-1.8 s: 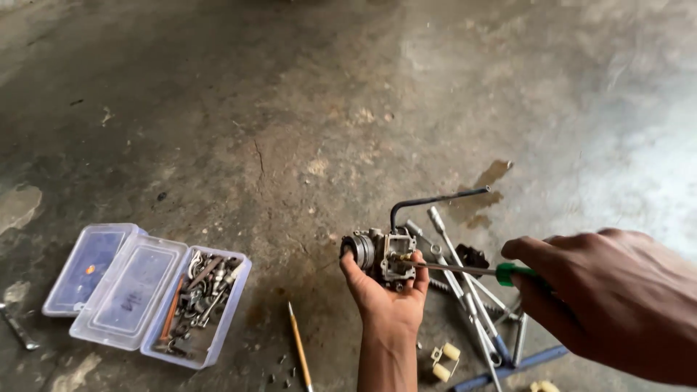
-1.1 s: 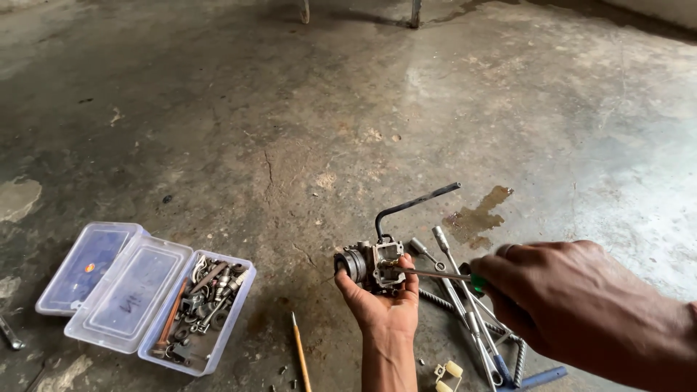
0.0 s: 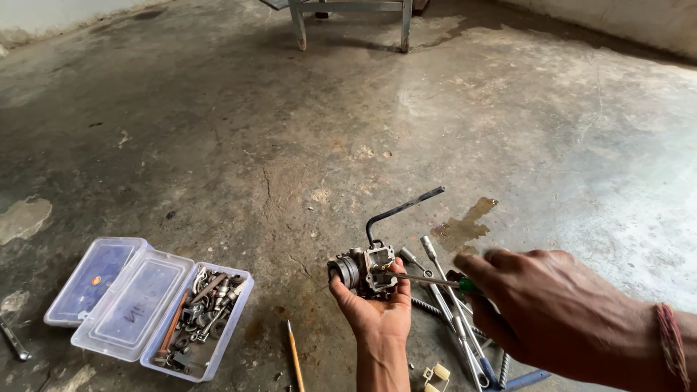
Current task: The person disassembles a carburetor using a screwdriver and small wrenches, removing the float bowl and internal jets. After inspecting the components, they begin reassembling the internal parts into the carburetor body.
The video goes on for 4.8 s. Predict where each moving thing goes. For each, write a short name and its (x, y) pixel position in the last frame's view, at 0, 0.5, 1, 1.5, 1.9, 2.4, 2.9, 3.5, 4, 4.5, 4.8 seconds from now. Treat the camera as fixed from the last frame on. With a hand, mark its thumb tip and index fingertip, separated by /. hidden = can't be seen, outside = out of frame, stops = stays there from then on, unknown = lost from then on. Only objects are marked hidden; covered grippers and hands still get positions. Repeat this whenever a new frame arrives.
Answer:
metal carburetor with black hose: (366, 271) (374, 278) (378, 282) (378, 284) (385, 287) (388, 288) (381, 294) (372, 294) (391, 301) (406, 305) (410, 306)
green-handled screwdriver: (457, 284) (459, 286) (454, 289) (454, 285) (453, 292) (448, 291) (456, 290) (456, 312) (453, 318) stops
left hand: (333, 270)/(366, 259) (340, 275)/(376, 266) (345, 278)/(377, 267) (346, 280)/(380, 268) (349, 286)/(386, 269) (352, 287)/(389, 272) (345, 294)/(385, 278) (336, 304)/(382, 287) (357, 312)/(400, 289) (371, 310)/(423, 296) (375, 309)/(428, 295)
right hand: (464, 302)/(455, 282) (474, 304)/(484, 298) (478, 309)/(471, 293) (479, 309)/(464, 293) (485, 315)/(476, 294) (484, 309)/(459, 286) (476, 300)/(463, 283) (463, 318)/(456, 311) (426, 288)/(417, 275) (432, 314)/(415, 293) (436, 314)/(414, 295)

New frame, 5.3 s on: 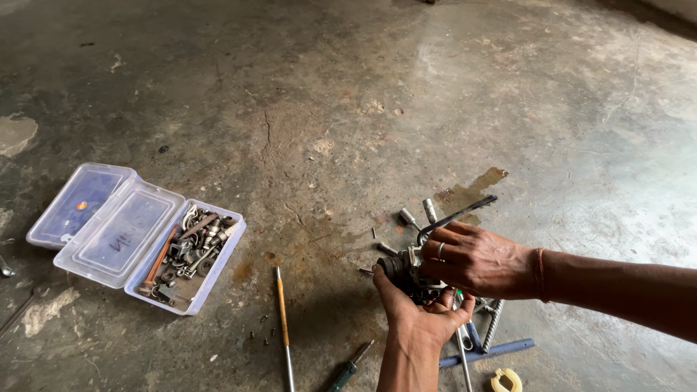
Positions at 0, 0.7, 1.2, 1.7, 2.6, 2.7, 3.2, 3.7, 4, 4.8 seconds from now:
metal carburetor with black hose: (411, 273) (413, 276) (413, 273) (410, 270) (381, 241) (381, 242) (387, 243) (389, 242) (391, 241) (385, 242)
left hand: (378, 277)/(434, 267) (377, 277)/(430, 273) (378, 273)/(434, 264) (375, 268)/(431, 259) (348, 236)/(393, 228) (346, 239)/(393, 232) (353, 241)/(409, 246) stops
right hand: (444, 286)/(420, 268) (442, 295)/(420, 277) (451, 282)/(427, 265) (451, 284)/(423, 264) (409, 257)/(421, 260) (408, 256)/(420, 261) (407, 244)/(415, 252) (409, 246)/(416, 251) (410, 243)/(416, 251) (405, 247)/(408, 255)

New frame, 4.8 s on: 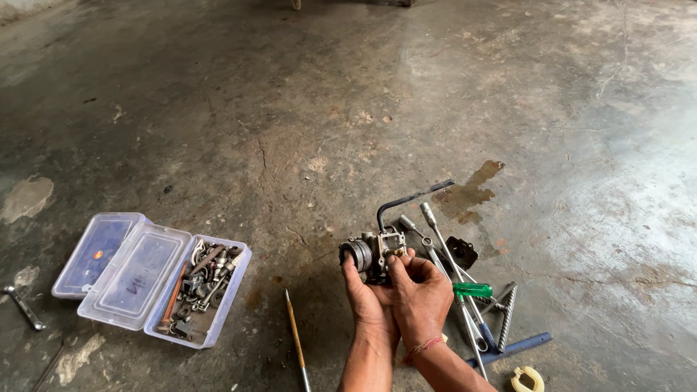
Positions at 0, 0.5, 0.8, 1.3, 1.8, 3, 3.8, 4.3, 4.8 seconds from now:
metal carburetor with black hose: (375, 255) (370, 254) (374, 256) (361, 255) (347, 259) stops
left hand: (345, 255)/(398, 253) (341, 257)/(391, 247) (346, 256)/(395, 251) (331, 260)/(367, 249) (315, 261)/(360, 246) (308, 261)/(349, 246) (311, 264)/(358, 251) stops
right hand: (394, 259)/(399, 265) (393, 259)/(399, 264) (394, 258)/(399, 267) (395, 256)/(395, 261) (405, 270)/(399, 275) (398, 270)/(393, 276) (399, 270)/(389, 277) stops

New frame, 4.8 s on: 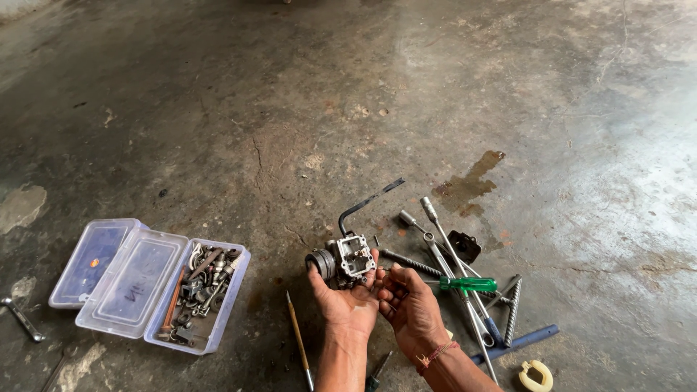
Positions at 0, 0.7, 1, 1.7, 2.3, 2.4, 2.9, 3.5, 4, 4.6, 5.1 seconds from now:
metal carburetor with black hose: (343, 260) (345, 262) (345, 263) (343, 263) (344, 262) (344, 262) (344, 264) (344, 265) (350, 263) (366, 263) (372, 257)
small brass jet: (386, 270) (386, 269) (386, 270) (385, 270) (384, 269) (384, 269) (384, 270) (406, 248) (418, 235) (401, 250) (403, 254)
left hand: (308, 263)/(356, 247) (309, 264)/(358, 249) (310, 264)/(358, 249) (308, 266)/(357, 251) (309, 266)/(358, 252) (308, 266)/(357, 252) (309, 267)/(357, 252) (310, 267)/(346, 252) (315, 265)/(353, 252) (329, 260)/(374, 257) (338, 250)/(379, 256)
right hand: (399, 266)/(384, 272) (398, 267)/(385, 274) (398, 268)/(384, 274) (397, 269)/(385, 276) (398, 271)/(386, 274) (398, 271)/(386, 274) (396, 273)/(384, 276) (419, 248)/(414, 255) (433, 235)/(426, 241) (416, 250)/(408, 253) (417, 248)/(409, 248)

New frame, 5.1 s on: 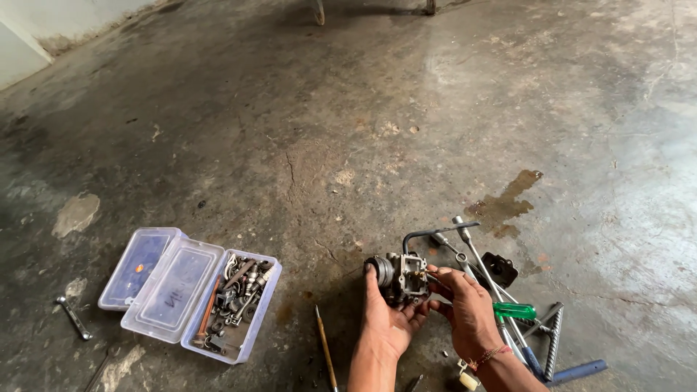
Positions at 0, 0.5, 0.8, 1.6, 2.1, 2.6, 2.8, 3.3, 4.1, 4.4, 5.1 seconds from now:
metal carburetor with black hose: (399, 278) (407, 286) (409, 285) (410, 284) (416, 282) (410, 286) (409, 284) (412, 284) (398, 300) (393, 306) (393, 311)
small brass jet: (431, 277) (427, 273) (423, 276) (426, 275) (431, 273) (426, 276) (425, 276) (427, 274) (429, 301) (425, 306) (424, 313)
left hand: (364, 270)/(406, 277) (368, 265)/(412, 280) (376, 259)/(412, 282) (369, 263)/(384, 293) (334, 276)/(329, 288) (294, 329)/(285, 325) (329, 351)/(321, 343) (396, 299)/(390, 250) (385, 320)/(371, 286) (379, 328)/(366, 292) (376, 330)/(367, 294)
right hand: (446, 271)/(437, 270) (440, 273)/(433, 273) (435, 277)/(431, 277) (437, 276)/(433, 278) (442, 274)/(441, 278) (439, 277)/(436, 280) (438, 276)/(434, 279) (438, 271)/(434, 274) (444, 303)/(438, 300) (440, 307)/(433, 303) (438, 314)/(432, 310)

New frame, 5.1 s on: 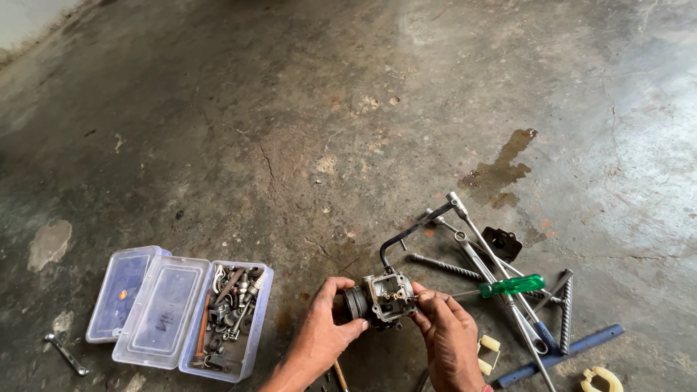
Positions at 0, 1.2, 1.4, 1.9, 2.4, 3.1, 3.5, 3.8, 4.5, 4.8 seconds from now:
metal carburetor with black hose: (380, 301) (364, 296) (364, 295) (366, 296) (375, 304) (375, 308) (381, 302) (383, 298) stops
small brass jet: (414, 297) (395, 255) (395, 251) stops
left hand: (364, 324)/(350, 287) (359, 323)/(344, 292) (359, 322)/(346, 294) (358, 321)/(346, 292) (365, 328)/(348, 296) (370, 335)/(350, 301) (376, 321)/(363, 285) (383, 311)/(381, 292) (388, 306)/(380, 282) (390, 320)/(365, 267)
right hand: (429, 296)/(422, 293) (397, 252)/(399, 251) (399, 246)/(399, 244) (408, 248)/(407, 243) (424, 326)/(429, 317) (392, 323)/(397, 304) (389, 318)/(395, 298) (394, 317)/(400, 296) (400, 316)/(405, 296) (406, 312)/(408, 294)

